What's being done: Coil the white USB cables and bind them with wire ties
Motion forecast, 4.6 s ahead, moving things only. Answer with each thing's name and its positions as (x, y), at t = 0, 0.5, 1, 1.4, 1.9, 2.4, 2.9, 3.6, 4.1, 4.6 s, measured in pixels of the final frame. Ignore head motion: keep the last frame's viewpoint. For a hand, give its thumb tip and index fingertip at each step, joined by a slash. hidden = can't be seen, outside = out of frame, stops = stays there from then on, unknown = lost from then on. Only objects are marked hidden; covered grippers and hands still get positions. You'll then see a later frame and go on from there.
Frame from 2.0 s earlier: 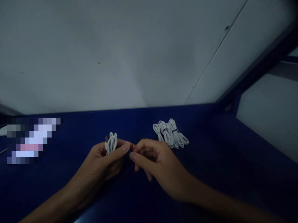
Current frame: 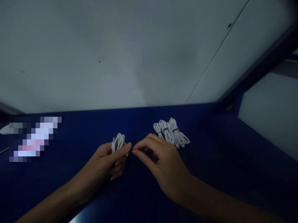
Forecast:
white USB cable: (118, 145) (117, 146) (116, 142) (117, 141) (116, 150) (112, 147) (118, 146) (123, 155) (128, 151) (127, 153)
left hand: (133, 148)/(118, 161) (132, 146)/(118, 162) (129, 139)/(119, 159) (127, 139)/(127, 148) (115, 136)/(127, 134) (110, 132)/(124, 131) (119, 133)/(130, 133) (126, 141)/(136, 135) (128, 141)/(135, 133) (128, 143)/(128, 130)
right hand: (134, 152)/(133, 155) (136, 152)/(135, 157) (140, 148)/(140, 157) (145, 147)/(143, 154) (140, 147)/(141, 151) (137, 143)/(139, 148) (137, 143)/(136, 148) (132, 149)/(130, 140) (136, 144)/(134, 146) (132, 146)/(128, 140)

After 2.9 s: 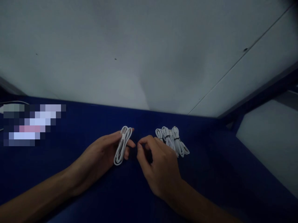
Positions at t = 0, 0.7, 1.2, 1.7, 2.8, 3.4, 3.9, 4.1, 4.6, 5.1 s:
white USB cable: (122, 146) (127, 155) (132, 152) (130, 153) (136, 157) (135, 154) (134, 151) (134, 149) (134, 145) (139, 144)
left hand: (125, 133)/(135, 134) (131, 142)/(142, 138) (133, 142)/(140, 135) (133, 144)/(133, 130) (134, 143)/(137, 146) (134, 143)/(140, 143) (130, 137)/(138, 144) (128, 136)/(133, 148) (128, 134)/(131, 147) (127, 132)/(132, 142)
right hand: (141, 145)/(139, 150) (136, 150)/(135, 142) (139, 146)/(138, 148) (136, 148)/(133, 141) (136, 143)/(143, 157) (133, 152)/(134, 157) (141, 137)/(142, 150) (143, 134)/(144, 148) (149, 130)/(145, 145) (156, 130)/(158, 147)

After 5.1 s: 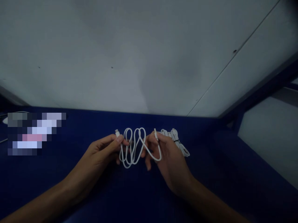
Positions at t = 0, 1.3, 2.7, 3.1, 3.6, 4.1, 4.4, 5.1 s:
white USB cable: (136, 147) (133, 147) (133, 148) (133, 146) (131, 142) (129, 143) (132, 146) (133, 159)
left hand: (125, 137)/(131, 146) (123, 134)/(127, 147) (127, 140)/(125, 155) (116, 129)/(120, 140) (116, 131)/(120, 137) (115, 132)/(120, 139) (122, 135)/(131, 138) (131, 147)/(138, 144)
right hand: (153, 133)/(155, 150) (148, 130)/(144, 143) (144, 131)/(137, 137) (147, 130)/(141, 139) (151, 132)/(142, 137) unknown

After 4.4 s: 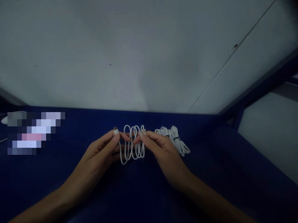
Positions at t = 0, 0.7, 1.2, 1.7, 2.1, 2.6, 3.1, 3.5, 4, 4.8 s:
white USB cable: (131, 144) (133, 157) (133, 157) (135, 158) (133, 157) (132, 162) (132, 160) (134, 156) (135, 156) (136, 152)
left hand: (122, 133)/(131, 136) (130, 145)/(138, 142) (130, 146)/(140, 143) (130, 146)/(140, 146) (130, 145)/(141, 146) (133, 146)/(142, 149) (133, 144)/(142, 150) (134, 144)/(142, 146) (135, 147)/(136, 145) (136, 144)/(135, 142)
right hand: (140, 133)/(130, 141) (136, 141)/(137, 162) (135, 143)/(129, 159) (134, 144)/(130, 161) (133, 144)/(128, 162) (134, 145)/(131, 164) (136, 143)/(131, 157) (140, 142)/(134, 154) (140, 145)/(136, 153) (138, 145)/(134, 159)

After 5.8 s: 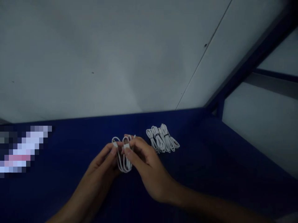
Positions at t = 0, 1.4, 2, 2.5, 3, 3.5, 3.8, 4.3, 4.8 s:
white USB cable: (122, 154) (123, 165) (123, 163) (120, 163) (122, 164) (122, 163) (123, 159) (122, 166) (121, 170)
left hand: (121, 148)/(124, 141) (123, 154)/(130, 155) (122, 153)/(128, 153) (122, 153)/(127, 153) (123, 156)/(128, 154) (121, 151)/(127, 150) (119, 149)/(126, 147) (119, 152)/(126, 149) (118, 153)/(125, 153)
right hand: (124, 150)/(122, 158) (120, 159)/(125, 168) (120, 159)/(121, 165) (118, 160)/(121, 167) (121, 156)/(122, 165) (121, 155)/(121, 163) (124, 149)/(119, 153) (122, 154)/(117, 159) (123, 156)/(120, 165)

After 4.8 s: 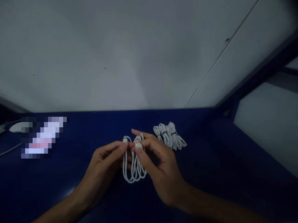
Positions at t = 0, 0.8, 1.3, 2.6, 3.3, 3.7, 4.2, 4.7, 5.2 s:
left hand: (132, 144)/(138, 145) (136, 149)/(142, 151) (133, 147)/(140, 147) (132, 145)/(139, 145) (133, 147)/(140, 143) (133, 145)/(139, 142) (134, 147)/(141, 143) (136, 150)/(141, 143) (135, 149)/(140, 140)
right hand: (137, 148)/(134, 155) (139, 150)/(138, 160) (138, 149)/(135, 158) (134, 146)/(133, 155) (133, 146)/(130, 148) (134, 146)/(130, 147) (134, 145)/(131, 148) (134, 146)/(132, 150) (134, 146)/(134, 152)

